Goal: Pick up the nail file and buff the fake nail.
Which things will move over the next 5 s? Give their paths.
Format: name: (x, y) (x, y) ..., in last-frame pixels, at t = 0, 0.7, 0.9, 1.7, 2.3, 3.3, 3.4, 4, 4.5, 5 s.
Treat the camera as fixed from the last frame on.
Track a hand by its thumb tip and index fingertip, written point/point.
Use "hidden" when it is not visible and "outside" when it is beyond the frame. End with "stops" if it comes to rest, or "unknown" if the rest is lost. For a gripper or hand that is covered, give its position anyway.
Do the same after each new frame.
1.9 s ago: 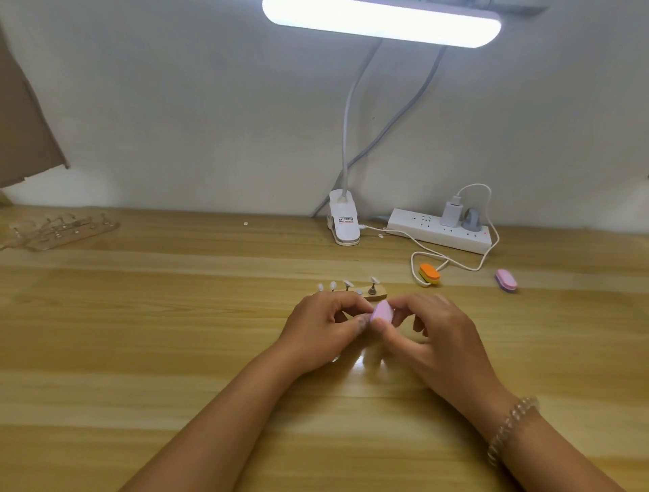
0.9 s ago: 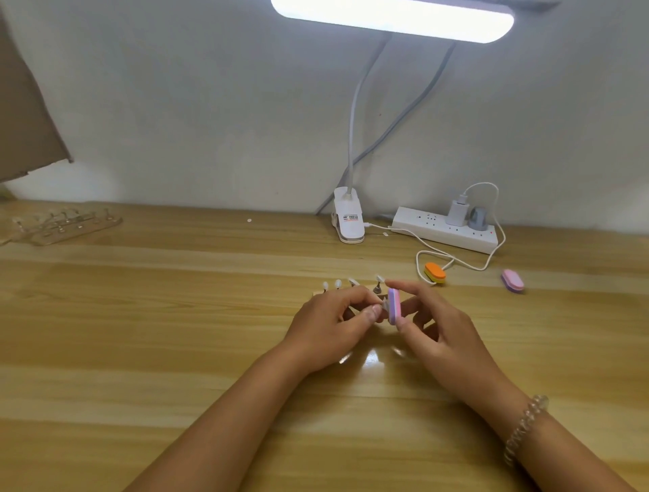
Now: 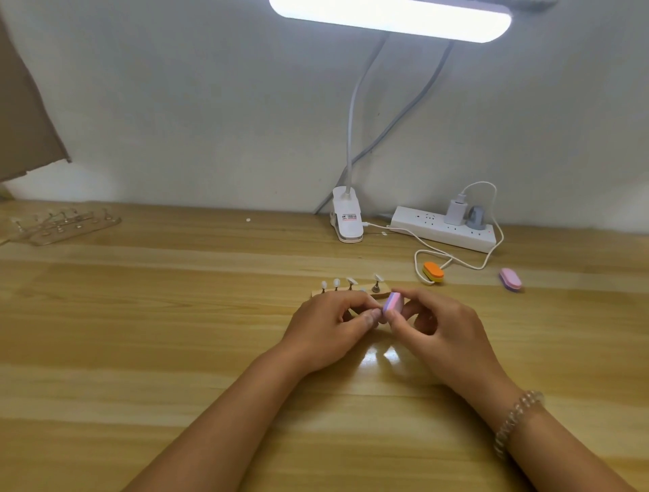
right hand: (386, 316)/(387, 292) (379, 318)/(378, 294) (377, 323)/(376, 299) (385, 312)/(385, 288) (383, 313)/(381, 292) (381, 317)/(380, 294) (379, 318)/(376, 298) (380, 314)/(380, 302) (396, 301)/(393, 293) (386, 311)/(387, 288)

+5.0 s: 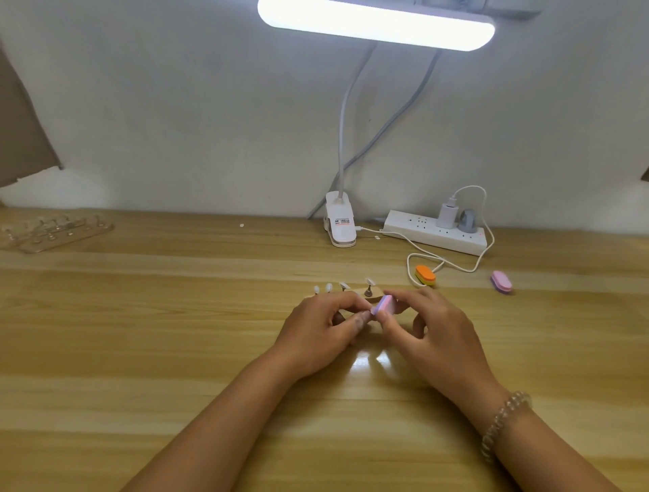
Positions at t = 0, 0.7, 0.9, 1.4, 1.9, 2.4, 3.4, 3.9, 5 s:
pink oval nail buffer: (384, 306) (373, 315) (376, 313) (378, 311) (383, 306) (384, 304) (371, 317) (386, 323) (384, 327)
wooden nail stand: (351, 293) (351, 293) (351, 293) (351, 293) (351, 293) (351, 293) (351, 293) (351, 293) (362, 309)
fake nail on metal peg: (372, 310) (362, 314) (365, 314) (367, 314) (371, 312) (372, 314) (360, 315) (368, 306) (389, 296)
left hand: (367, 316)/(378, 318) (362, 315)/(377, 319) (364, 315)/(377, 318) (364, 314)/(374, 320) (365, 311)/(374, 320) (367, 316)/(375, 324) (361, 313)/(374, 316) (361, 310)/(372, 312) (349, 312)/(345, 287)
right hand: (377, 315)/(378, 292) (368, 328)/(367, 297) (371, 328)/(369, 297) (371, 326)/(372, 295) (377, 322)/(378, 289) (378, 314)/(380, 285) (366, 333)/(366, 303) (378, 329)/(386, 319) (395, 309)/(397, 292)

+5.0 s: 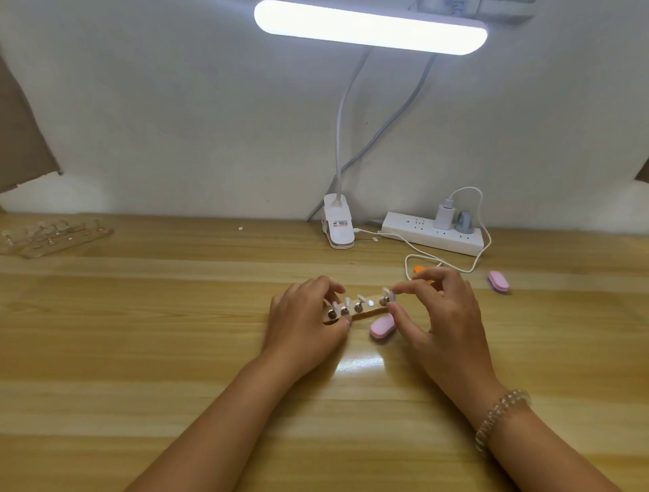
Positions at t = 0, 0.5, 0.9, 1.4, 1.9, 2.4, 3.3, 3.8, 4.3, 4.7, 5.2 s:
pink oval nail buffer: (382, 327) (382, 327) (382, 327) (382, 327) (391, 307) (383, 310) (376, 311) (393, 304) (374, 310) (382, 308) (377, 308)
fake nail on metal peg: (387, 297) (362, 289) stops
fake nail on metal peg: (368, 289) (368, 289) (400, 301) (375, 309) (367, 309) (368, 312) (364, 314) (368, 307) (360, 313) (368, 310) (362, 314)
left hand: (348, 313)/(344, 288) (355, 317)/(356, 293) (343, 305)/(337, 278) (376, 321)/(375, 312) (365, 320)/(375, 322) (365, 320)/(375, 321) (365, 321)/(374, 320) (364, 313)/(376, 315) (362, 316)/(372, 317) (364, 316)/(376, 318) (370, 321)/(379, 323)
right hand: (394, 310)/(395, 293) (394, 313)/(393, 291) (401, 305)/(399, 295) (367, 322)/(377, 309) (380, 318)/(389, 299) (372, 323)/(387, 308) (369, 322)/(379, 307) (385, 313)/(400, 303) (364, 322)/(384, 313) (373, 315)/(390, 310) (368, 317)/(385, 309)

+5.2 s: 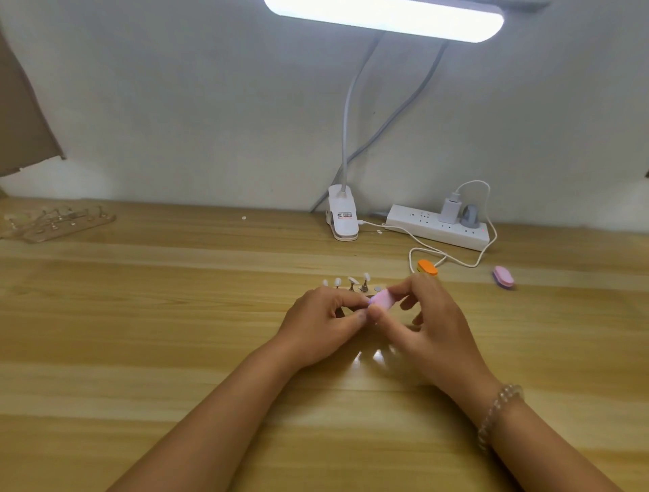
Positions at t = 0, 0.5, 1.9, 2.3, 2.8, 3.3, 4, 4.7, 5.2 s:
left hand: (374, 312)/(382, 315) (372, 308)/(382, 315) (375, 312)/(380, 312) (374, 318)/(380, 317) (379, 317)/(379, 318) (366, 306)/(379, 309) (367, 298)/(375, 306) (374, 312)/(378, 313) (374, 309)/(378, 310)

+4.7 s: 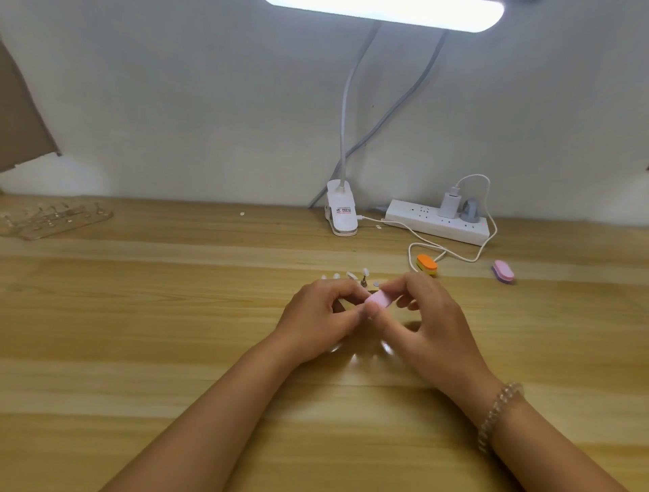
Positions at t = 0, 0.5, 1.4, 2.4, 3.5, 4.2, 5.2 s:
left hand: (373, 307)/(377, 308) (373, 304)/(377, 305) (366, 296)/(375, 304) (363, 295)/(372, 306) (369, 305)/(373, 305) (362, 301)/(368, 299) (369, 304)/(372, 305)
right hand: (367, 306)/(381, 297) (379, 301)/(390, 288) (376, 303)/(387, 285) (372, 314)/(386, 291) (373, 302)/(386, 291) (368, 309)/(376, 292) (370, 302)/(382, 293)

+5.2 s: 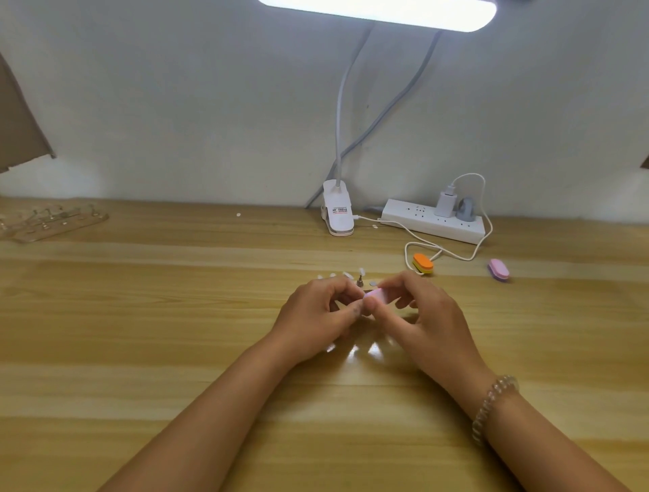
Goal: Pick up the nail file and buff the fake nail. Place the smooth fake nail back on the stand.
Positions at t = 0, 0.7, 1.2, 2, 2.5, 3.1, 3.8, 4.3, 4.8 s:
pink oval nail buffer: (376, 297) (378, 295) (378, 294) (383, 299) (384, 321) stops
wooden nail stand: (360, 284) (360, 284) (360, 284) (360, 284) (360, 284) (340, 288) (454, 243) outside outside
fake nail on metal peg: (362, 299) (367, 302) (366, 296) (366, 293) (382, 290) (377, 275) (486, 249) hidden hidden
left hand: (365, 304)/(368, 305) (370, 308)/(371, 308) (362, 299)/(367, 301) (364, 297)/(368, 299) (371, 300)/(369, 292) (308, 263)/(307, 261) (316, 284)/(321, 272) unknown
right hand: (366, 301)/(378, 293) (370, 304)/(374, 289) (368, 305)/(376, 287) (372, 308)/(385, 300) (382, 299)/(382, 287) (373, 280)/(368, 263) (477, 266)/(486, 261) outside outside

